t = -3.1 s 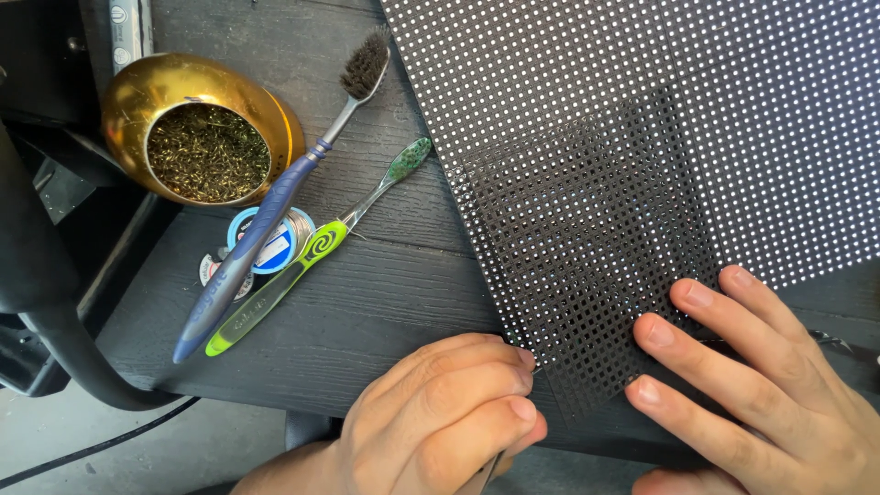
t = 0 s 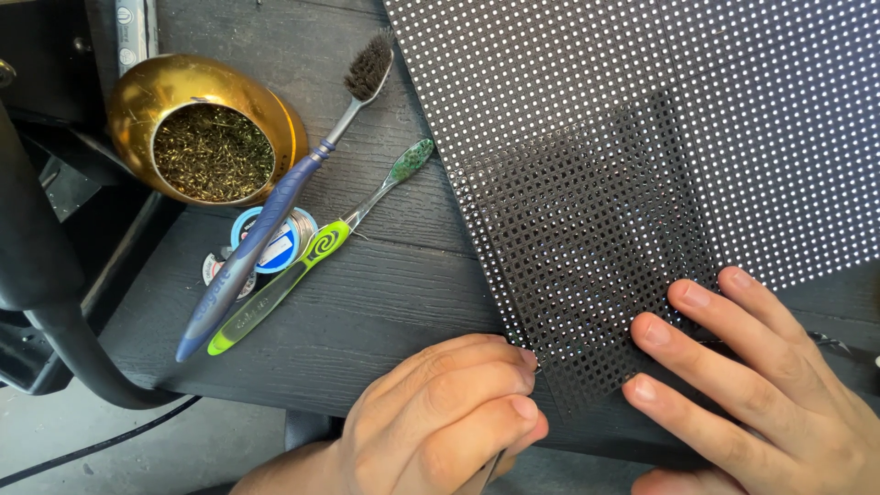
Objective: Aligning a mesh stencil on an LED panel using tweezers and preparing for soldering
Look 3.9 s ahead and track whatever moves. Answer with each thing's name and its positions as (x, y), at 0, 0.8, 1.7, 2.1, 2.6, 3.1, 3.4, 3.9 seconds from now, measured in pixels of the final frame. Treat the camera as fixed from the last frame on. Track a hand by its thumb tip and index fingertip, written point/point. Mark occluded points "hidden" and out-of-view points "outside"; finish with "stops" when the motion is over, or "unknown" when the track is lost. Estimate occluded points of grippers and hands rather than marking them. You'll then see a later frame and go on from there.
curved metal tweezers: (495, 461) (481, 463) (445, 347) (445, 339) (448, 344) (466, 342) (464, 334) (469, 334)
black mesh stencil: (597, 254) (595, 254) (585, 240) (582, 232) stops
left hand: (531, 425)/(520, 406) (523, 428)/(514, 409) (490, 382)/(470, 365) (481, 366)/(472, 343) (510, 379)/(517, 356) (501, 364)/(525, 352) (501, 369)/(522, 344) (501, 361)/(521, 342)
right hand: outside/(637, 384) outside/(635, 382) outside/(624, 374) (631, 491)/(620, 371) (629, 491)/(618, 367) (619, 482)/(611, 356) (617, 484)/(608, 355) unknown

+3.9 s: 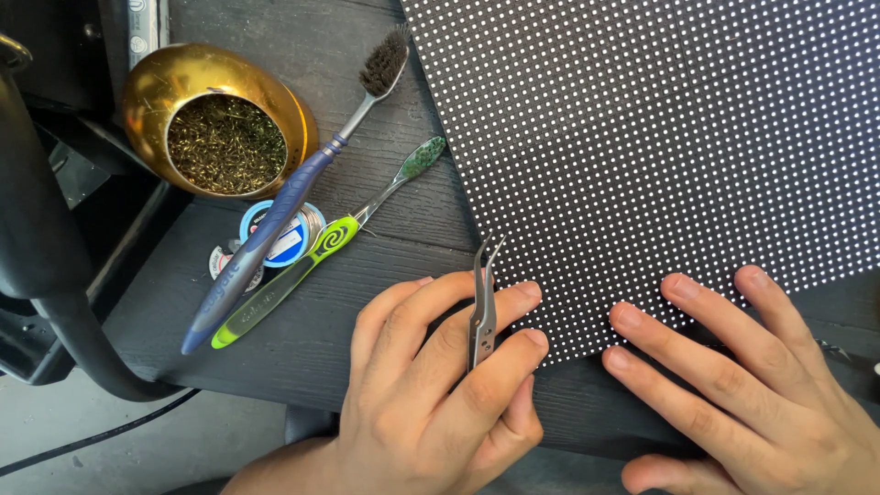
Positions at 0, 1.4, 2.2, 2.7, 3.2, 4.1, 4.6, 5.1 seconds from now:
curved metal tweezers: (483, 330) (375, 407) (438, 443) (447, 443) (449, 446) (448, 451) stops
left hand: (514, 358)/(536, 339) (435, 474)/(452, 448) (498, 417)/(477, 397) (505, 411)/(487, 399) (508, 413)/(486, 404) (508, 416)/(488, 404) (503, 415)/(485, 408) (506, 413)/(483, 409)

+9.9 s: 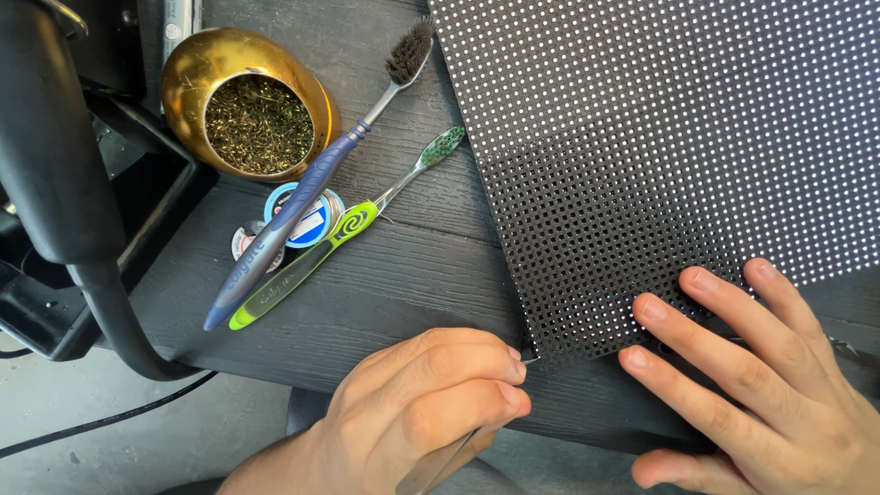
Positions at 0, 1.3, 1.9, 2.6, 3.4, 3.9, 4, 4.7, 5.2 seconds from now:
curved metal tweezers: (466, 439) (464, 439) (437, 431) (470, 373) (471, 370) (503, 465) outside (418, 486) (438, 487)
black mesh stencil: (600, 231) (599, 230) (599, 230) (601, 231) (639, 245) (877, 403) (834, 409) outside outside
left hand: (516, 402)/(503, 394) (520, 404)/(505, 391) (504, 414)/(483, 394) (498, 410)/(513, 368) (589, 389)/(533, 372) outside/(582, 493) outside outside/(503, 425) outside/(485, 438)
right hand: (639, 481)/(633, 352) (637, 482)/(631, 352) (637, 483)/(632, 355) (637, 479)/(638, 353) outside/(659, 369) (848, 422)/outside (850, 387)/outside outside outside

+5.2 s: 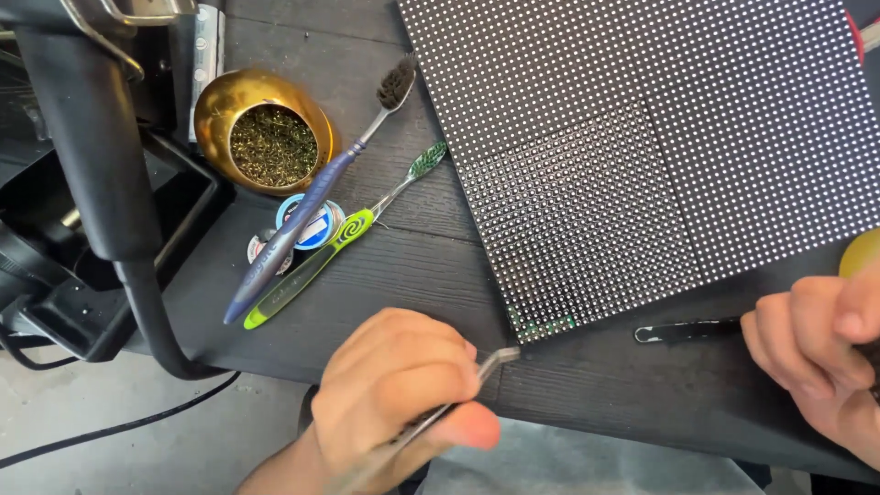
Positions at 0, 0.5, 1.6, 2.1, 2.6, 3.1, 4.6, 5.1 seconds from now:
curved metal tweezers: (433, 417) (469, 382) (476, 369) stops
left hand: (484, 427)/(472, 379) (493, 380)/(480, 368) (497, 360)/(479, 361) stops
right hand: (875, 334)/(848, 340) (839, 312)/(821, 329) (799, 302)/(814, 366) (793, 303)/(812, 364) (794, 308)/(812, 364) (786, 327)/(811, 363) (797, 307)/(809, 364) (795, 302)/(810, 365)

